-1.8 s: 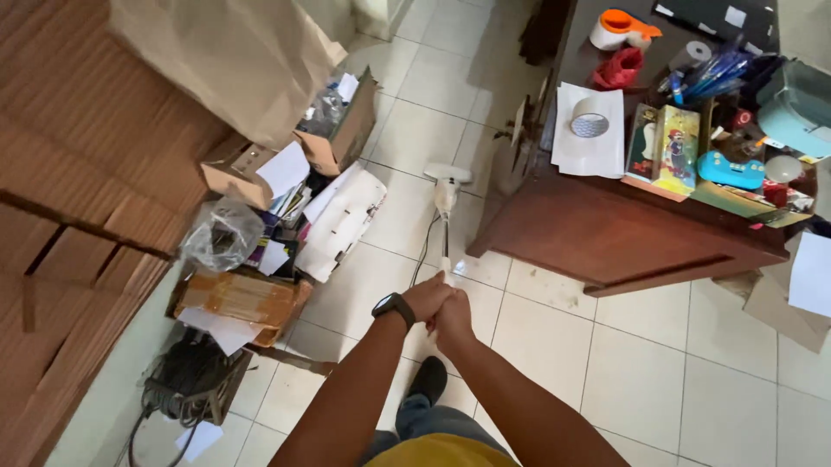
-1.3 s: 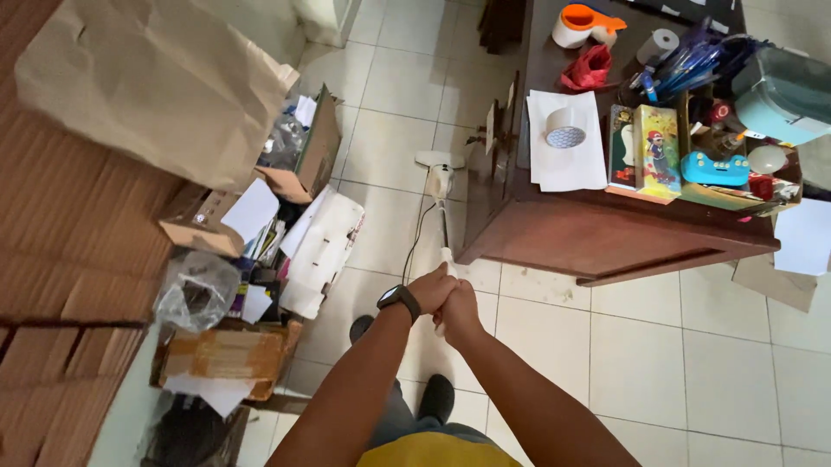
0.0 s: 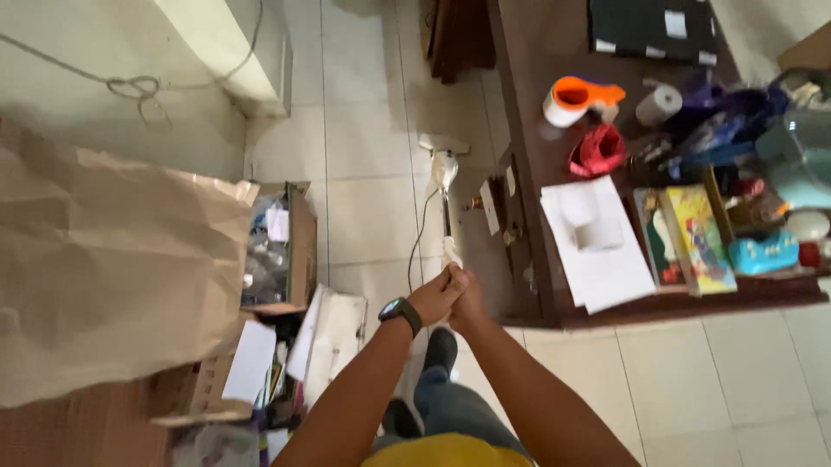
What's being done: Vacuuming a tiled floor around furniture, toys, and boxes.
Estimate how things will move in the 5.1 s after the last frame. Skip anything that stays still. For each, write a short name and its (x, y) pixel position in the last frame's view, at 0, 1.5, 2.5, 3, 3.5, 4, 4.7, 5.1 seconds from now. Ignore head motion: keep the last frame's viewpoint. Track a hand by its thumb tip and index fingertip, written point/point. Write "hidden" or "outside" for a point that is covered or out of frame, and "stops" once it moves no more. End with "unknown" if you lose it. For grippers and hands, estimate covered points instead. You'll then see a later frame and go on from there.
white corded stick vacuum cleaner: (444, 192) (442, 84) (459, 208) (457, 237) (451, 167) (450, 172) (476, 280) (487, 342)
left hand: (465, 275)/(460, 268) (435, 166)/(449, 155) (488, 324)/(494, 313) (489, 361)/(497, 341) (471, 278)/(481, 253) (475, 288)/(485, 268) (504, 392)/(510, 374) outside/(523, 452)
right hand: (453, 264)/(446, 275) (455, 141)/(447, 150) (496, 311)/(494, 326) (502, 350)/(500, 370) (484, 258)/(481, 275) (486, 272)/(482, 287) (524, 395)/(520, 412) outside

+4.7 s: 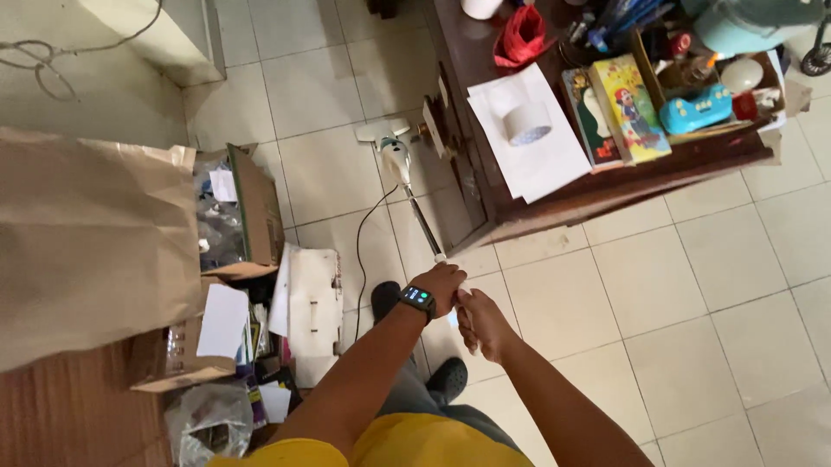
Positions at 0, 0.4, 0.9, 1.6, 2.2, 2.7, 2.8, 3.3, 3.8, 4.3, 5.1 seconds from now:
white corded stick vacuum cleaner: (408, 189) (424, 247) (419, 236) (373, 121) (381, 152) (425, 256) (435, 277) (468, 327) (447, 259) (411, 184) (390, 177)
left hand: (455, 297)/(461, 280) (478, 369)/(478, 348) (488, 380)/(488, 359) (404, 236)/(408, 221) (426, 275)/(435, 258) (482, 381)/(487, 361) (497, 401)/(504, 379) (548, 453)/(551, 425) (509, 349)/(505, 328) (460, 264)/(464, 242) (451, 242)/(442, 234)
right hand: (463, 289)/(460, 305) (490, 368)/(493, 392) (496, 372)/(496, 391) (400, 211)/(400, 236) (425, 255)/(424, 272) (491, 377)/(497, 398) (510, 404)/(512, 422) (570, 461)/outside (515, 348)/(524, 369) (466, 258)/(468, 273) (462, 251)/(464, 269)

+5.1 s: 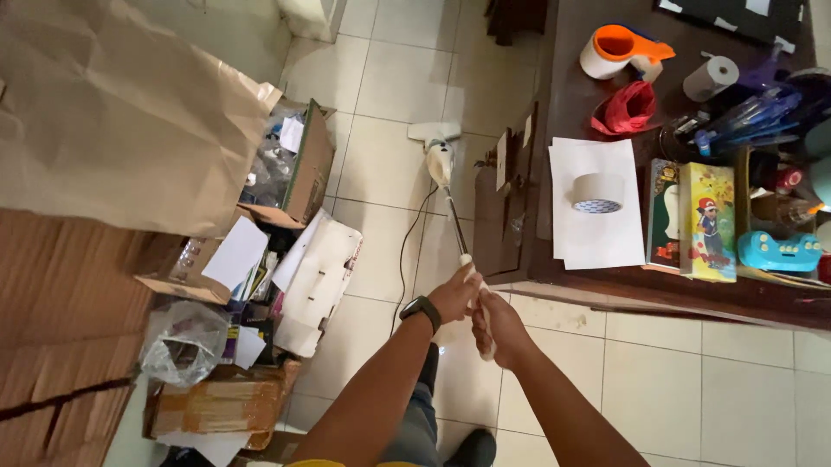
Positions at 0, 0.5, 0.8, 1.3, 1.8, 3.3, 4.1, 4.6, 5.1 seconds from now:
white corded stick vacuum cleaner: (447, 191) (453, 268) (474, 321) (470, 299) (462, 294) outside outside outside outside
left hand: (478, 276)/(471, 264) (527, 370)/(517, 360) (566, 422)/(549, 408) (539, 392)/(520, 366) (529, 419)/(532, 393) outside outside outside outside/(689, 464)
right hand: (486, 289)/(480, 308) (531, 386)/(530, 414) (574, 449)/outside (549, 380)/(537, 398) (527, 369)/(525, 385) outside outside outside outside

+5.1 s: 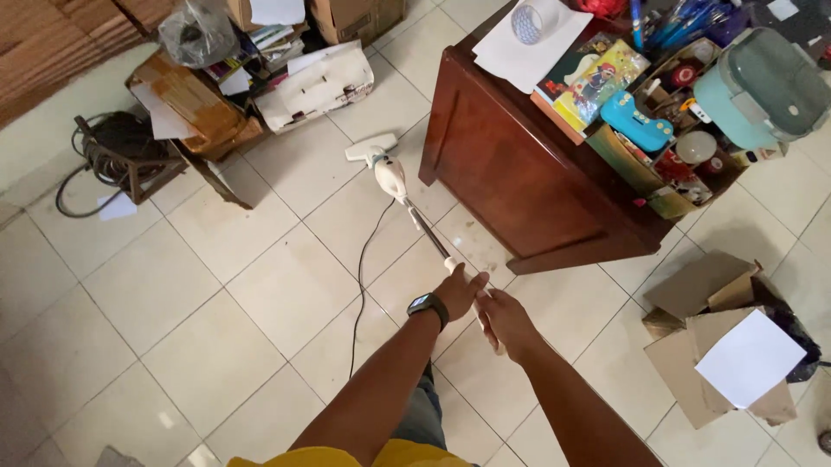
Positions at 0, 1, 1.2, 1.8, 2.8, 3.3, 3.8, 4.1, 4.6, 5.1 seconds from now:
white corded stick vacuum cleaner: (405, 202) (507, 299) (529, 323) (528, 396) (510, 457) (511, 453) (494, 390) (493, 395) outside outside
left hand: (486, 273)/(459, 263) (610, 379)/(569, 356) (638, 412)/(590, 382) outside outside outside outside outside outside outside
right hand: (480, 292)/(481, 312) (621, 406)/(602, 387) (648, 441)/(626, 417) outside outside outside outside outside outside outside

